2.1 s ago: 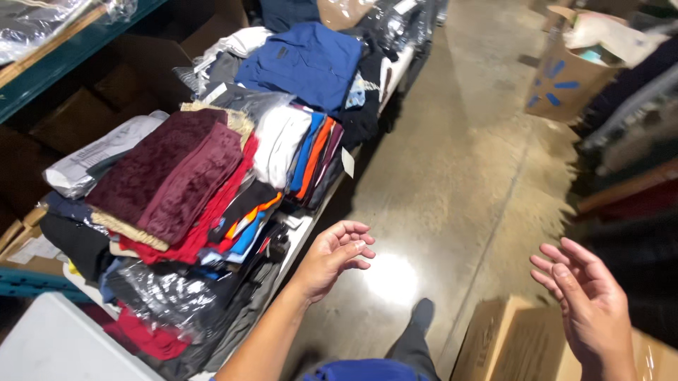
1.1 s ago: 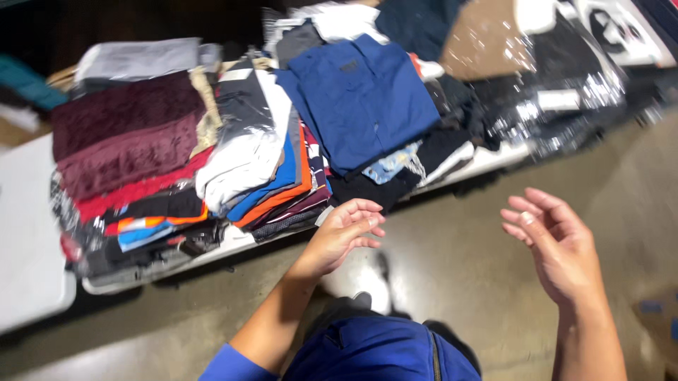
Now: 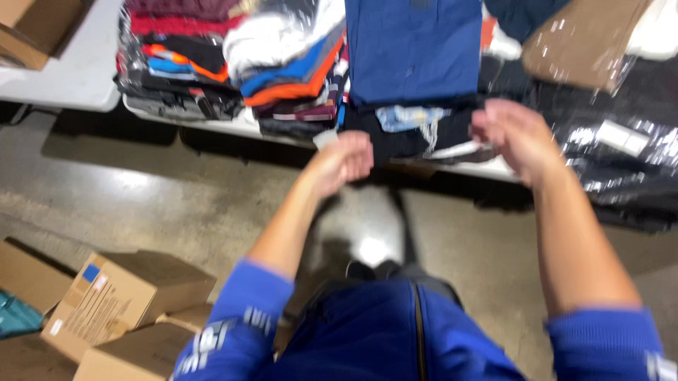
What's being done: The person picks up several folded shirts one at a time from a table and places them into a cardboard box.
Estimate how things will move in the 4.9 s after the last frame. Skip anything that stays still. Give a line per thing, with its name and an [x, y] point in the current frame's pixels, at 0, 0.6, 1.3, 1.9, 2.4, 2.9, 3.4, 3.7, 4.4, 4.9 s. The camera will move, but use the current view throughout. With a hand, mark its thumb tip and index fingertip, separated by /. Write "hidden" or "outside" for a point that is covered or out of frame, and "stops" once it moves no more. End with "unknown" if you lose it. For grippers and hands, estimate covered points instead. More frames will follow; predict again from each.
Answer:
left hand: [364, 142]/[367, 140] [373, 106]/[374, 114] [372, 92]/[377, 110] [362, 100]/[369, 112] [362, 89]/[371, 101] [368, 106]/[379, 119] [371, 109]/[382, 124] [376, 99]/[386, 114] [372, 90]/[385, 108] [366, 75]/[382, 89]
right hand: [486, 115]/[487, 107] [472, 99]/[467, 104] [464, 85]/[462, 91] [456, 64]/[453, 68] [461, 79]/[457, 81] [460, 99]/[454, 95] [464, 126]/[448, 124] [464, 110]/[450, 110] [462, 94]/[457, 94] [466, 77]/[462, 76]

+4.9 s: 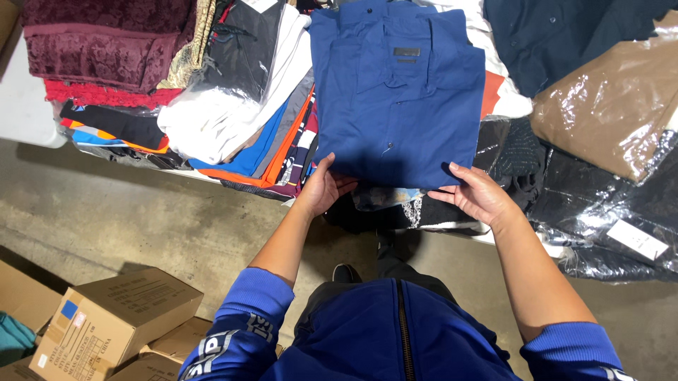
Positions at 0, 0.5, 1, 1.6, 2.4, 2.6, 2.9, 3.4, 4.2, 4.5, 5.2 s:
folded blue collared shirt: [398, 95] [397, 94] [397, 95] [395, 98] [399, 96] [398, 97] [404, 68] outside [69, 23] outside outside
left hand: [333, 151]/[354, 161] [329, 143]/[350, 150] [322, 136]/[343, 142] [317, 125]/[333, 128] [359, 88]/[352, 94] [361, 88]/[354, 90] [363, 42]/[345, 47] outside outside outside outside
right hand: [451, 166]/[446, 165] [444, 147]/[440, 142] [444, 140]/[437, 138] [448, 123]/[440, 120] [428, 81]/[435, 75] [428, 83]/[441, 74] [430, 43]/[451, 25] outside [51, 7]/outside outside outside

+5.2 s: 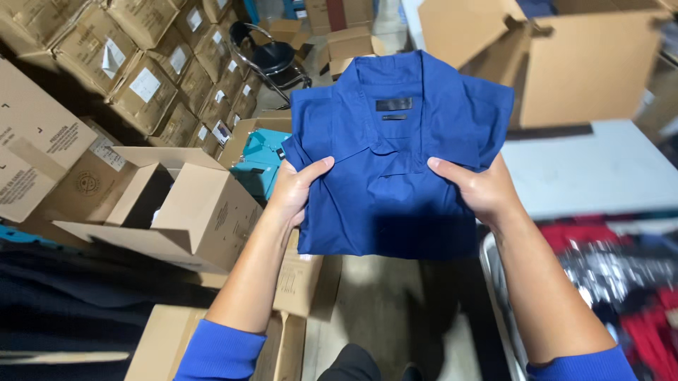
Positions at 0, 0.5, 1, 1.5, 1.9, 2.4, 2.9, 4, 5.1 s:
folded blue collared shirt: [392, 159] [407, 5] outside outside [586, 5] [550, 64] [541, 66] [537, 62] [552, 31]
left hand: [335, 159]/[327, 144] [369, 11]/outside outside outside outside [542, 47]/[544, 51] [534, 61]/[554, 56] [507, 57]/[546, 53] outside
right hand: [423, 163]/[449, 129] [433, 11]/outside outside outside [613, 3]/[634, 8] [571, 80]/[578, 90] [557, 76]/[587, 80] [523, 84]/[559, 90] outside

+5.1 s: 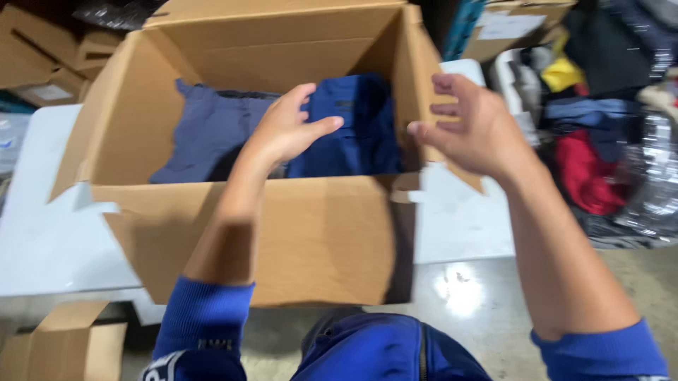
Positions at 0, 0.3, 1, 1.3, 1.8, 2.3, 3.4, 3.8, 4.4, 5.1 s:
left hand: [339, 121]/[312, 87] [498, 192]/[469, 132] outside outside outside outside outside outside outside outside
right hand: [414, 128]/[435, 82] [644, 235]/outside outside outside outside outside outside outside outside outside

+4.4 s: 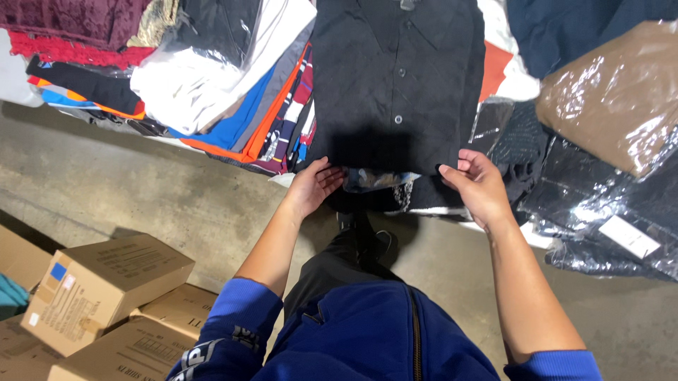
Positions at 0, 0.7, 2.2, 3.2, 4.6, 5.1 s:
folded black button-up shirt: [396, 79] [391, 79] [389, 74] outside outside outside
left hand: [328, 157]/[333, 164] [322, 127]/[332, 135] [349, 92]/[346, 82] outside outside outside
right hand: [442, 168]/[456, 155] [449, 136]/[458, 129] [422, 85]/[440, 72] outside outside outside

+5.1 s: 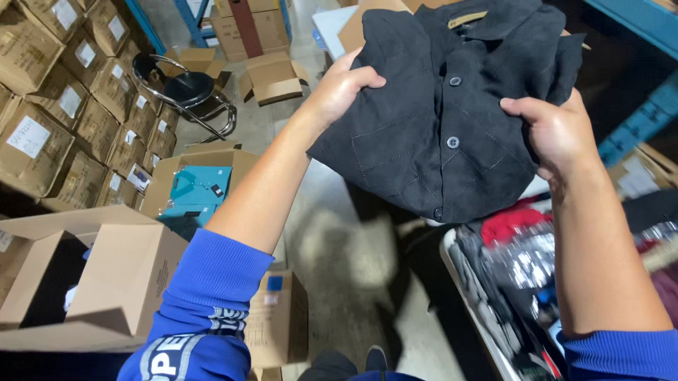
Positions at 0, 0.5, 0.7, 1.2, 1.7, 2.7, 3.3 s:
folded black button-up shirt: [447, 108] outside outside outside outside [454, 63] [451, 60]
left hand: [381, 79]/[396, 52] outside outside outside outside [431, 63]/[435, 71] [438, 48]/[460, 29]
right hand: [505, 105]/[518, 64] outside outside outside outside [443, 55]/[477, 72] [451, 87]/[487, 62]

